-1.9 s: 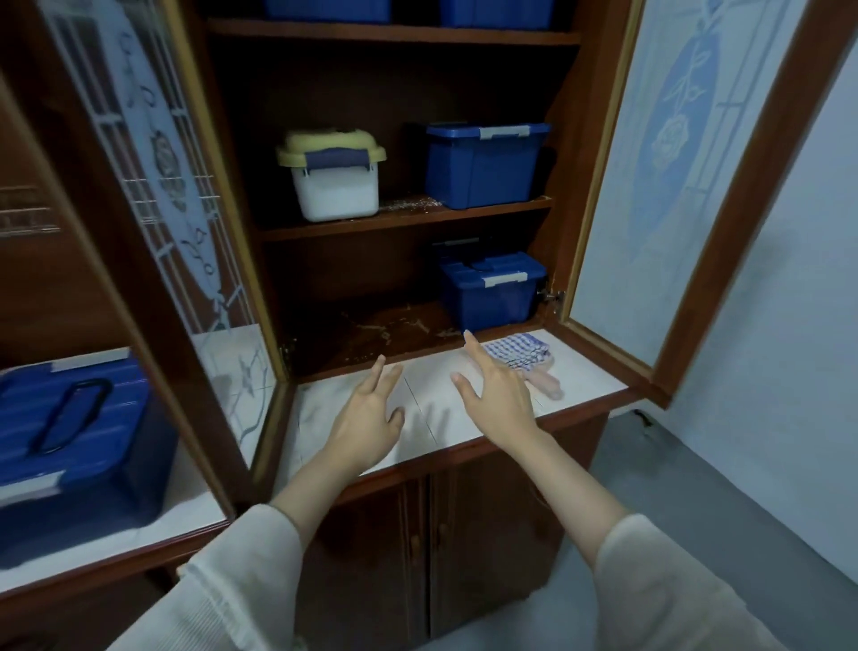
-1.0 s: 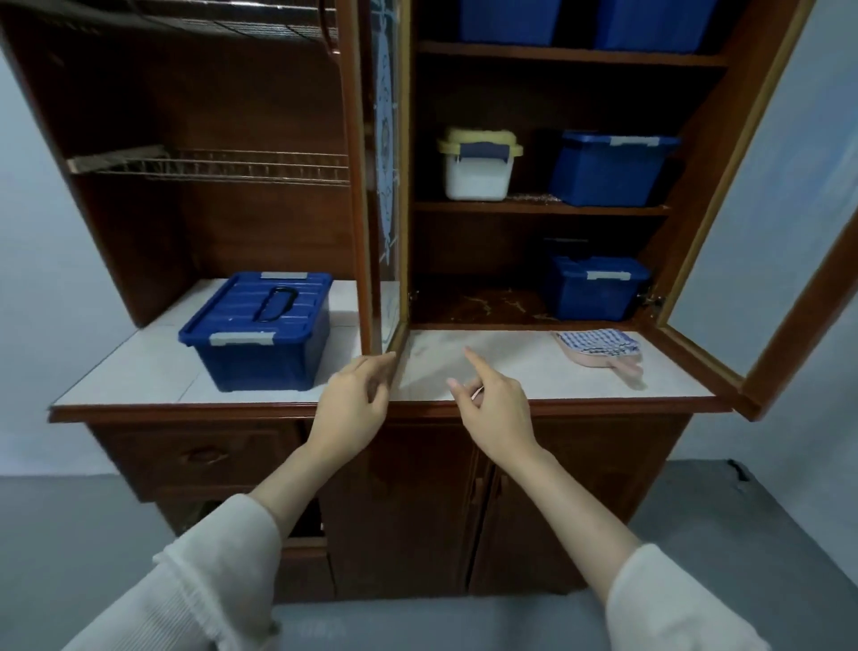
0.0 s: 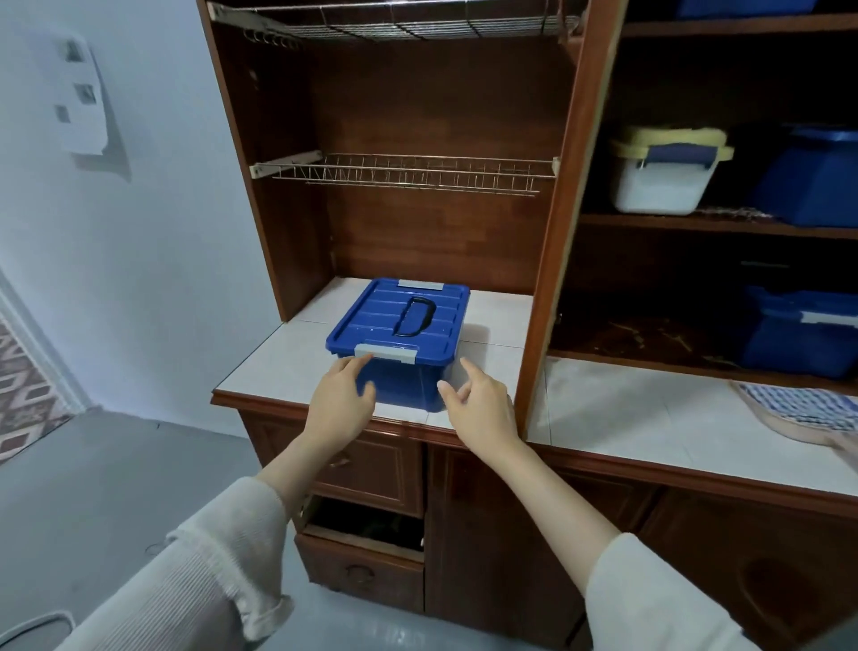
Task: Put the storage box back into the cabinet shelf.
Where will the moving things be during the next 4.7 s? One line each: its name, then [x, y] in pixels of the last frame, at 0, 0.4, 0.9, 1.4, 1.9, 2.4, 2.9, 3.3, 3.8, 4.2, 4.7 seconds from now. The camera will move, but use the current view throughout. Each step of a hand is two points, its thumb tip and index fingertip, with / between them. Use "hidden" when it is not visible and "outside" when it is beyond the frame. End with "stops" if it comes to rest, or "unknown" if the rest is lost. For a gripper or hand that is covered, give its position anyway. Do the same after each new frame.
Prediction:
blue storage box with black handle: [401, 338] [401, 338] [403, 334] [386, 359] [382, 494] [500, 624] [706, 586] [706, 411] [687, 350] [665, 331] [675, 315]
left hand: [370, 376]/[367, 345] [367, 334]/[362, 313] [357, 311]/[349, 317] [326, 330]/[329, 334] [304, 458]/[310, 447] [412, 558]/[410, 531] [612, 491]/[595, 469] [632, 358]/[620, 354] [623, 316]/[612, 313] [619, 303]/[595, 301] [665, 342]/[646, 307]
right hand: [439, 377]/[461, 351] [449, 331]/[458, 316] [456, 319]/[455, 329] [445, 339]/[441, 347] [469, 478]/[460, 479] [630, 642]/[617, 619] outside [827, 414]/[833, 413] [766, 335]/[775, 333] [731, 313]/[733, 311] [703, 295]/[711, 285]

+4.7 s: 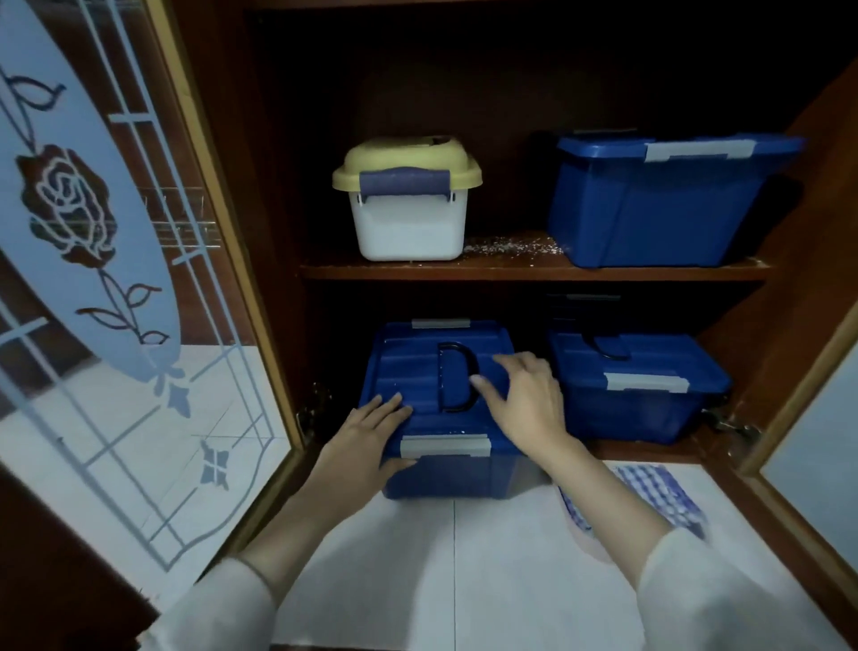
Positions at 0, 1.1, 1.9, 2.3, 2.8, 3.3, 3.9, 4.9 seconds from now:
blue storage box with black handle: [442, 403] [438, 372] [440, 370] [442, 378] stops
blue storage box with black handle: [664, 199] [664, 199] [664, 199] [664, 199] [664, 199] [664, 199] [664, 199] [647, 172]
left hand: [423, 449]/[409, 391] [397, 375]/[406, 333] [404, 377]/[408, 335] [402, 324]/[391, 286] [338, 187]/[330, 180] [362, 141]/[345, 154] [526, 105]/[498, 74] [563, 136]/[578, 135]
right hand: [472, 373]/[495, 350] [473, 374]/[460, 339] [471, 379]/[462, 342] [454, 323]/[456, 292] [463, 179]/[482, 161] [462, 138]/[471, 153] [602, 76]/[620, 57] [837, 79]/[799, 125]

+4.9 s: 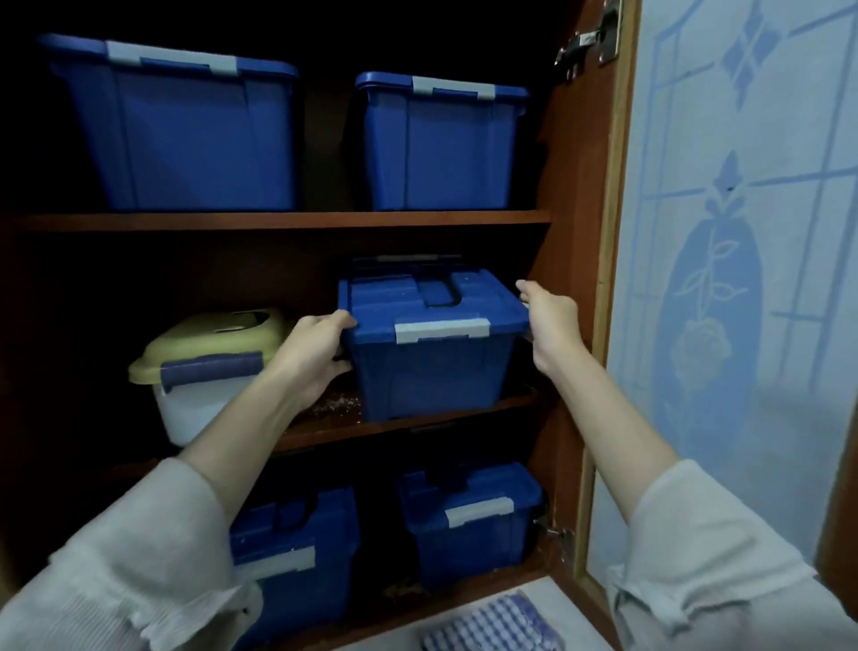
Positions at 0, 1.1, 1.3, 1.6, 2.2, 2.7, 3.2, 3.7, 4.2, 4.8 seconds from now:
blue storage box with black handle: [432, 338] outside outside outside outside outside stops
white box with yellow lid: [212, 376] [212, 376] [212, 376] [212, 376] [212, 376] [212, 376] [221, 377] [227, 375] [207, 409] outside
left hand: [354, 324]/[368, 320] [214, 618]/[219, 583] outside/[173, 647] outside outside [105, 463]/[95, 453] [133, 360]/[112, 365] [163, 372]/[141, 350] [90, 374]/[101, 381] [18, 626]/outside
right hand: [518, 283]/[513, 305] [437, 601]/[450, 616] outside outside [314, 649]/[335, 647] [290, 416]/[311, 416] [276, 344]/[304, 348] [288, 339]/[291, 336] [301, 370]/[286, 377] [297, 566]/[285, 592]

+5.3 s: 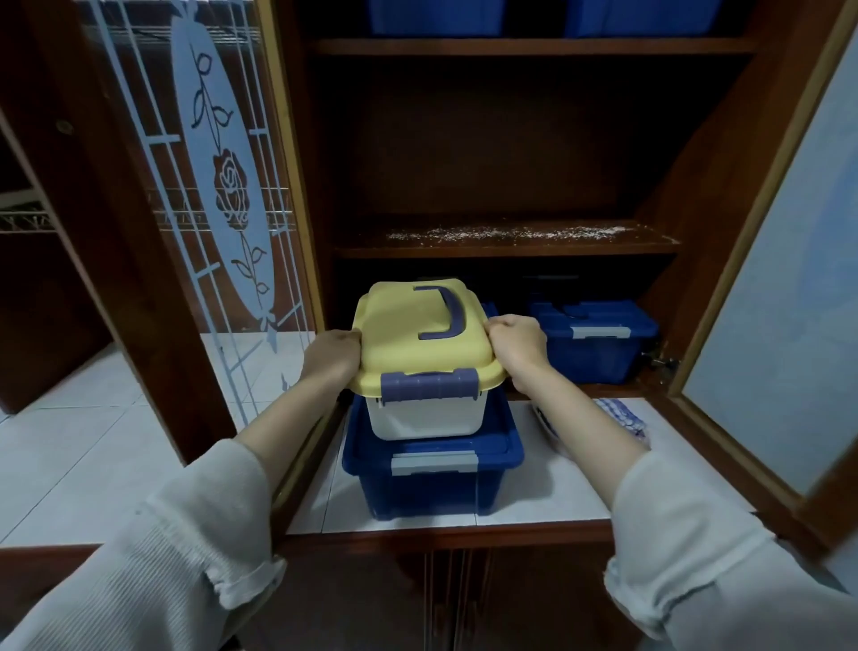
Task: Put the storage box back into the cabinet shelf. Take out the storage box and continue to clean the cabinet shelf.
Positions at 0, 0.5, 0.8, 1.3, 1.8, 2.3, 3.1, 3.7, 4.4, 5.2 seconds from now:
pink dustpan: [577, 447] [577, 447] [577, 447] [601, 453] [597, 456] [606, 397] [475, 302] [412, 313] [416, 310] [421, 304]
blue and white checked cloth: [619, 419] [619, 419] [619, 419] [599, 417] [596, 421] [616, 365] [493, 271] [421, 283] [411, 263] [488, 182]
left hand: [351, 331]/[359, 348] [509, 302]/[502, 279] [614, 324]/[605, 304] [558, 415]/[543, 423] [554, 408]/[544, 414] [565, 362]/[541, 362] [435, 273]/[407, 291] [366, 288]/[356, 298] [350, 285]/[354, 304] [375, 265]/[379, 239]
right hand: [494, 320]/[486, 315] [572, 322]/[561, 321] [633, 337]/[622, 339] [626, 397]/[626, 399] [624, 409]/[628, 415] [643, 360]/[641, 354] [518, 263]/[511, 255] [461, 272]/[452, 269] [424, 273]/[424, 280] [473, 200]/[476, 184]

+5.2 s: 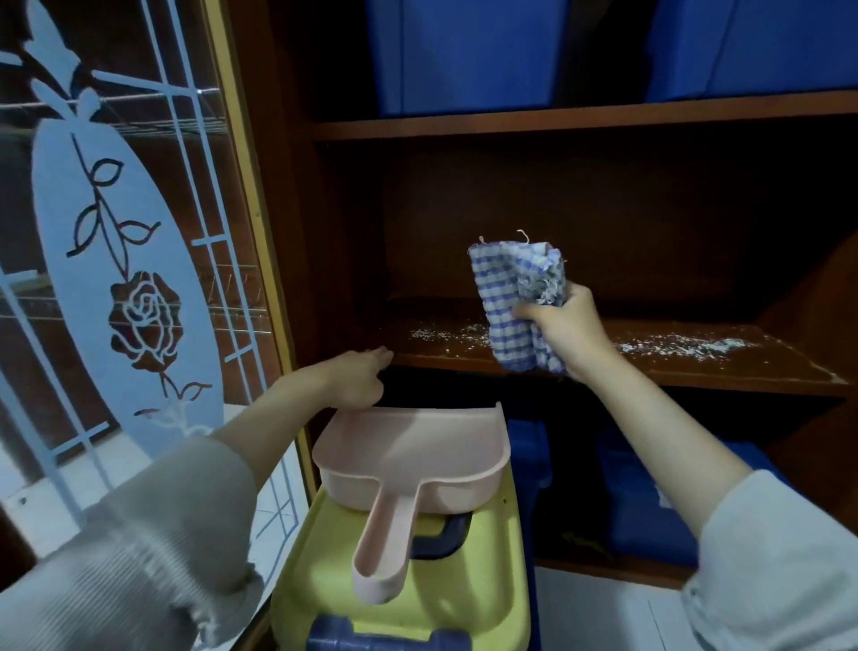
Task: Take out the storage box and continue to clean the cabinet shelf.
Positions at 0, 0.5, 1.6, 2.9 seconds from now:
blue and white checked cloth: [519, 303] [411, 306] [478, 341] [454, 333]
left hand: [376, 382]/[392, 344] [374, 385]/[385, 344] [394, 365]/[392, 341] [381, 377]/[388, 338]
right hand: [511, 307]/[516, 287] [436, 291]/[411, 296] [470, 331]/[474, 338] [466, 320]/[460, 335]

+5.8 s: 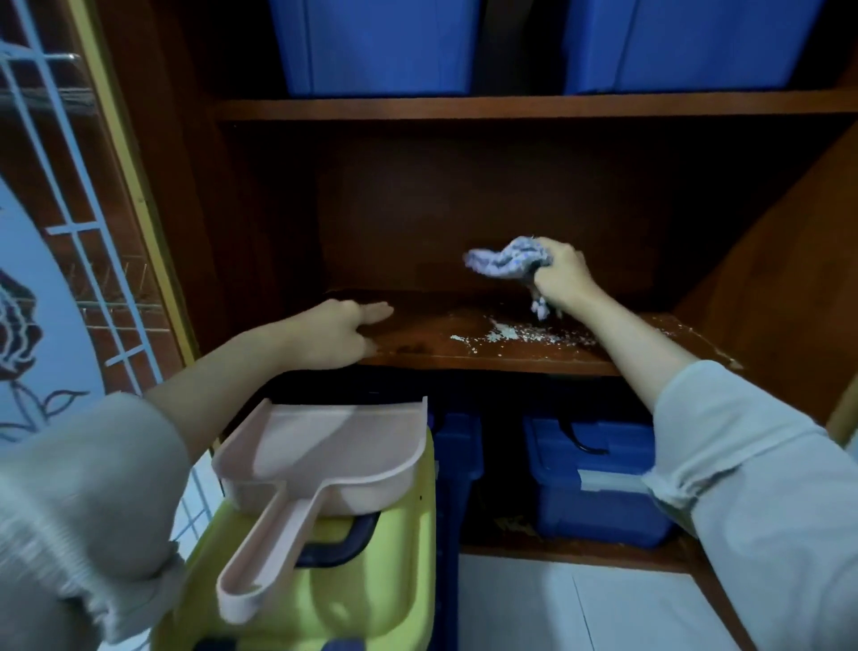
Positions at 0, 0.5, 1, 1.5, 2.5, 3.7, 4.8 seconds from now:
blue and white checked cloth: [512, 263] [639, 288] [696, 278] [655, 279] [660, 293] [615, 280] [626, 288]
left hand: [375, 345]/[392, 304] [524, 357]/[529, 295] [606, 443]/[592, 363] [596, 419]/[576, 342] [630, 473]/[596, 386] [550, 422]/[552, 343] [547, 425]/[551, 343]
right hand: [551, 276]/[515, 256] [657, 289]/[645, 265] [713, 274]/[705, 271] [672, 275]/[658, 269] [681, 295]/[667, 287] [662, 302]/[631, 266] [671, 306]/[640, 283]

